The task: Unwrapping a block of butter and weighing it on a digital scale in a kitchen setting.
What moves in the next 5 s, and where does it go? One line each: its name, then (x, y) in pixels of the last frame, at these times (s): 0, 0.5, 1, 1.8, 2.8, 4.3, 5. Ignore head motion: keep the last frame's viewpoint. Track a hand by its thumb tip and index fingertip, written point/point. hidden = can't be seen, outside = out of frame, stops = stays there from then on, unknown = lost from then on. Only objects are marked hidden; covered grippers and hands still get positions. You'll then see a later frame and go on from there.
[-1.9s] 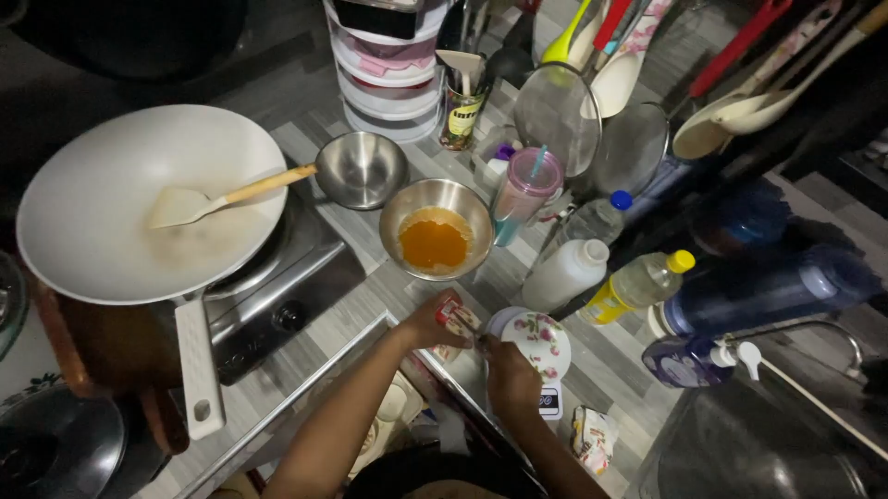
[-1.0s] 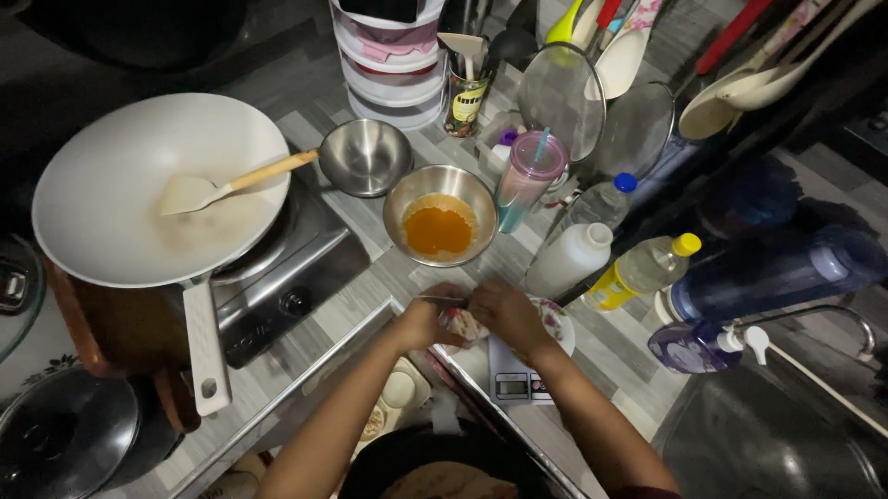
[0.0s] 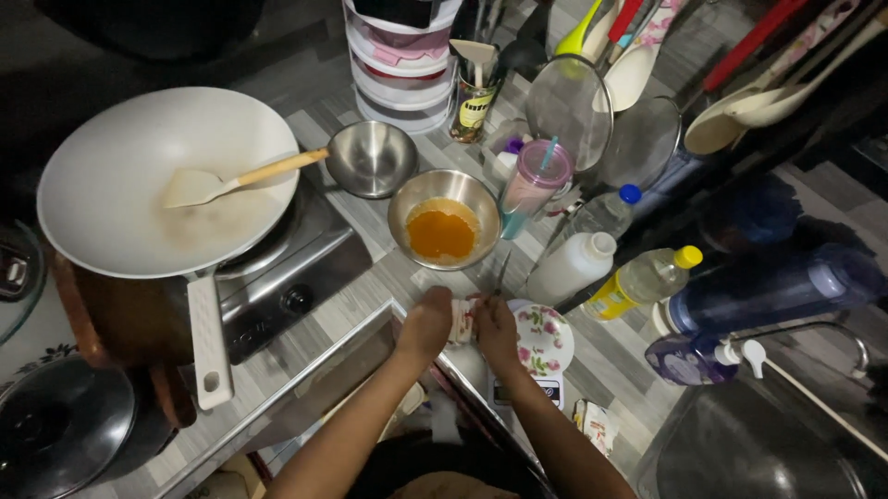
wrapped Dari Creme butter block with red tape: (458, 322) (444, 319) (447, 321) (449, 318) (428, 310) (422, 306) (397, 316)
wrapped Dari Creme butter block: (469, 322) (456, 320) (460, 322) (463, 318) (453, 322) (446, 323) (418, 333)
small kitchen knife: (501, 277) (476, 285) (475, 277) (479, 275) (470, 337) (456, 322) (453, 326)
left hand: (441, 308)/(443, 300) (421, 300)/(427, 298) (451, 307)/(447, 294) (458, 351)/(455, 301) (438, 301)/(422, 282) (429, 292)/(419, 289) (409, 300)/(389, 289)
right hand: (480, 299)/(477, 308) (456, 309)/(467, 301) (453, 302)/(459, 300) (451, 304)/(462, 297) (492, 376)/(489, 354) (472, 357)/(471, 334) (489, 354)/(472, 328)

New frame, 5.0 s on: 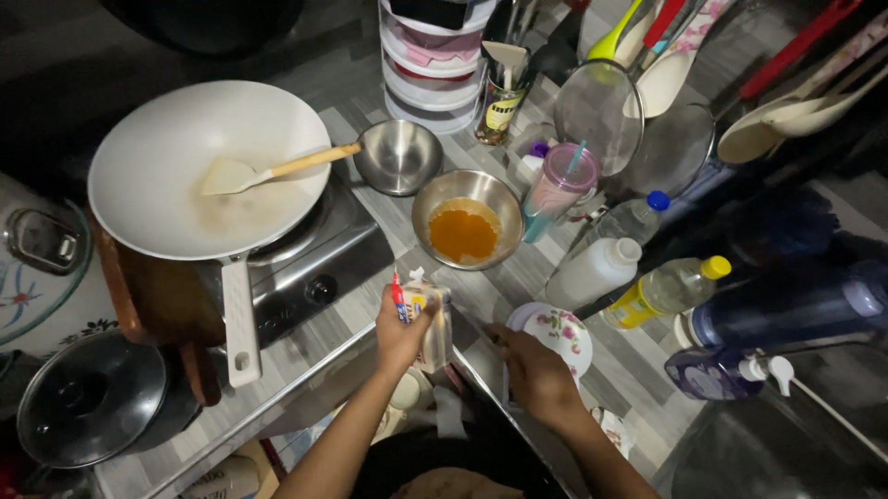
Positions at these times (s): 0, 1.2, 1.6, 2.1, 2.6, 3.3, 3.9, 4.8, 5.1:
wrapped Dari Creme butter block with red tape: (420, 312) (420, 308) (433, 331) (429, 319) (409, 298) (431, 288) (443, 288) (349, 350) (405, 315)
wrapped Dari Creme butter block: (440, 330) (442, 314) (464, 351) (497, 312) (503, 312) (491, 326) (502, 356) (627, 345) (575, 351)
small kitchen knife: (476, 324) (463, 332) (487, 319) (519, 302) (553, 284) (531, 286) (535, 286) (661, 267) (593, 287)
left hand: (433, 296)/(413, 285) (439, 312)/(412, 300) (449, 320)/(427, 309) (418, 300)/(410, 295) (377, 280)/(408, 266) (392, 267)/(439, 256) (404, 270)/(455, 254) (347, 338)/(368, 345) (410, 316)/(411, 285)
right hand: (510, 354)/(494, 327) (484, 372)/(477, 336) (486, 350)/(484, 319) (495, 310)/(502, 295) (527, 314)/(526, 310) (447, 349)/(516, 293) (507, 358)/(509, 313) (673, 351)/(629, 301) (599, 333)/(573, 319)

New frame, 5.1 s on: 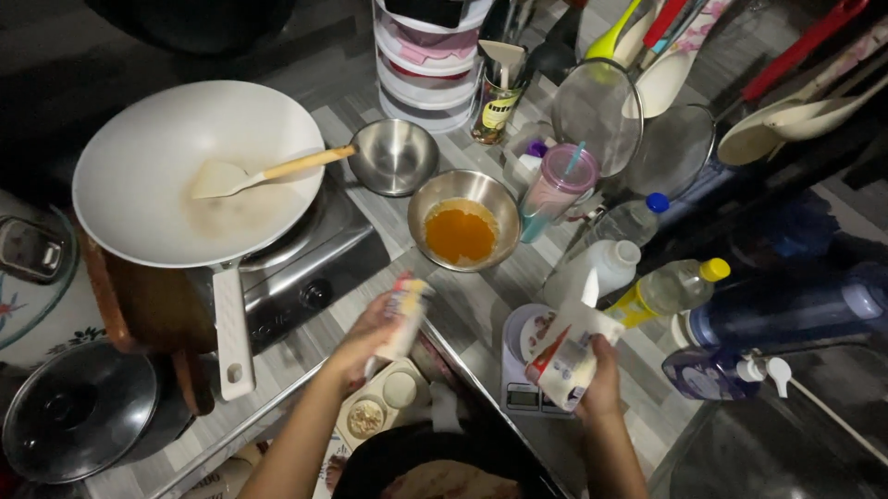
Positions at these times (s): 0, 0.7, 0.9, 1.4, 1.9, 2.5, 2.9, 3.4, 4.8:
wrapped Dari Creme butter block with red tape: (401, 319) (374, 309) (373, 306) (465, 324) (466, 304) stops
wrapped Dari Creme butter block: (572, 353) (528, 375) (506, 359) (527, 357) (502, 348) (413, 356) (398, 365) (398, 410) (529, 430)
small kitchen knife: (590, 290) (535, 318) hidden hidden hidden (500, 288) (485, 336) (502, 317) (502, 317)
left hand: (406, 321)/(406, 288) (364, 313)/(362, 287) (388, 326)/(360, 293) (464, 349)/(467, 314) (483, 346)/(472, 321) (421, 357)/(406, 343) (403, 366)/(395, 357) (390, 394)/(399, 393) (503, 384)/(503, 372)
right hand: (596, 335)/(569, 321) (539, 354)/(526, 357) (516, 336)/(504, 339) (533, 337)/(528, 332) (499, 334)/(505, 337) (478, 334)/(488, 310) (463, 368)/(476, 334) (535, 448)/(526, 436) (561, 335)/(555, 338)

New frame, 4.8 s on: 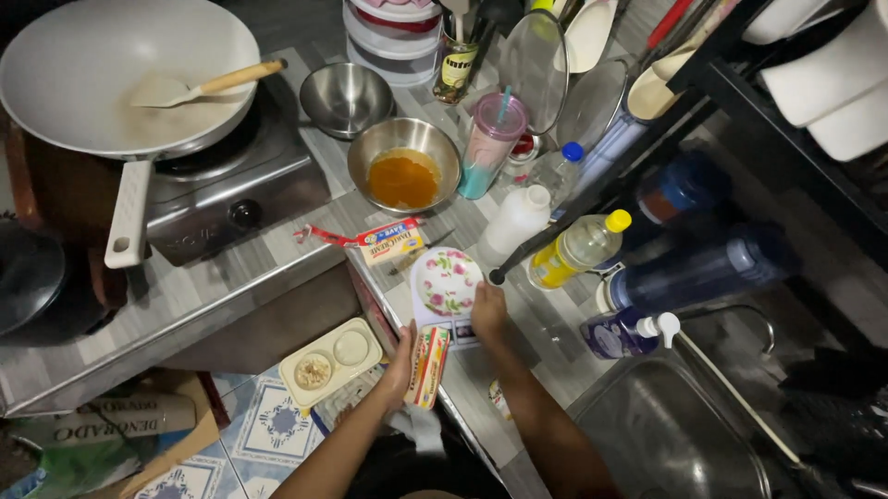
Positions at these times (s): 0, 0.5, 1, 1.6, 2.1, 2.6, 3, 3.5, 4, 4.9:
wrapped Dari Creme butter block: (427, 365) (425, 362) (422, 365) (406, 406) (480, 403) stops
opened paper wrapper with leftover butter: (499, 399) (499, 399) (499, 399) (499, 399) (499, 399) (499, 399) (507, 391) (516, 381) (506, 350) (404, 301)
white digital kitchen scale: (450, 323) (444, 318) (444, 318) (454, 319) (454, 319) (455, 325) (453, 324) (459, 338) stops
left hand: (407, 318)/(418, 314) (393, 323)/(411, 318) (390, 325)/(410, 317) (390, 384)/(402, 379) (472, 398)/(467, 381) (453, 388)/(448, 366) (433, 355)/(415, 311) (425, 376)/(401, 337) (453, 398)/(448, 360) (375, 291)/(412, 280)
right hand: (480, 287)/(478, 292) (481, 276)/(474, 284) (482, 272)/(481, 264) (496, 389)/(505, 358) (487, 357)/(500, 332) (476, 357)/(466, 329) (481, 343)/(478, 300) (498, 387)/(504, 335) (488, 362)/(502, 338) (434, 329)/(445, 300)

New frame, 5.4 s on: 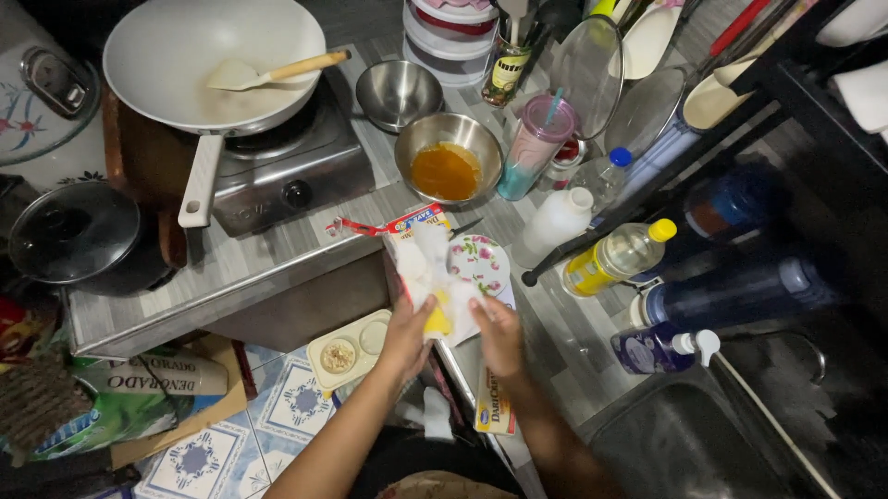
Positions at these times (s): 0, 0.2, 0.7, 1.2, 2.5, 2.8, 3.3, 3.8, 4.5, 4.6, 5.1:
small kitchen knife: (465, 226) (465, 226) (465, 226) (447, 220) (588, 267) (550, 314) (473, 314) (471, 315) (488, 293) (488, 292) (490, 280)
opened paper wrapper with leftover butter: (436, 283) (441, 274) (396, 284) (327, 312) (341, 268) (382, 267) (437, 285) (456, 287) (465, 267) (465, 266) (453, 271)
left hand: (436, 292)/(431, 283) (399, 279)/(418, 280) (380, 299)/(403, 297) (325, 345)/(347, 332) (308, 288)/(345, 279) (347, 286)/(378, 273) (393, 292)/(428, 295) (407, 294)/(448, 305) (419, 269)/(457, 283) (420, 269)/(458, 283) (417, 274)/(450, 287)
right hand: (468, 298)/(461, 300) (494, 293)/(486, 289) (454, 321)/(455, 324) (420, 248)/(411, 240) (614, 292)/(575, 283) (537, 332)/(520, 329) (481, 349)/(468, 335) (480, 350)/(467, 327) (497, 338)/(486, 312) (497, 336)/(485, 312) (496, 321)/(489, 302)

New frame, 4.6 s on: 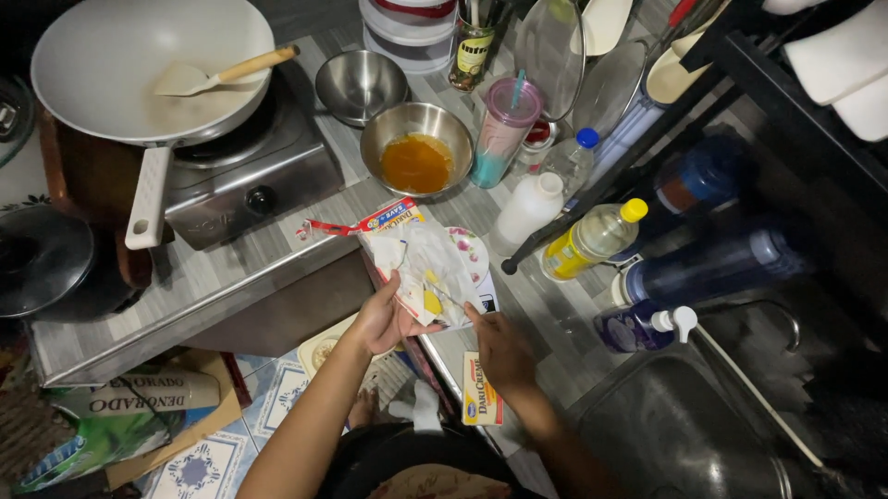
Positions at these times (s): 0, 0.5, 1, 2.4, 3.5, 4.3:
small kitchen knife: (448, 298) (450, 285) (474, 283) (457, 264) (462, 279) (399, 313)
opened paper wrapper with leftover butter: (422, 273) (414, 277) (390, 262) (372, 249) (384, 240) (378, 247)
left hand: (395, 268)/(436, 279) (393, 272)/(429, 283) (367, 266)/(394, 275) (354, 292)/(384, 261) (383, 296)/(387, 265) (372, 303)/(362, 317)
right hand: (478, 329)/(466, 306) (476, 315)/(468, 295) (484, 297)/(486, 287) (429, 289)/(442, 294) (415, 275)/(436, 279) (442, 322)/(436, 318)

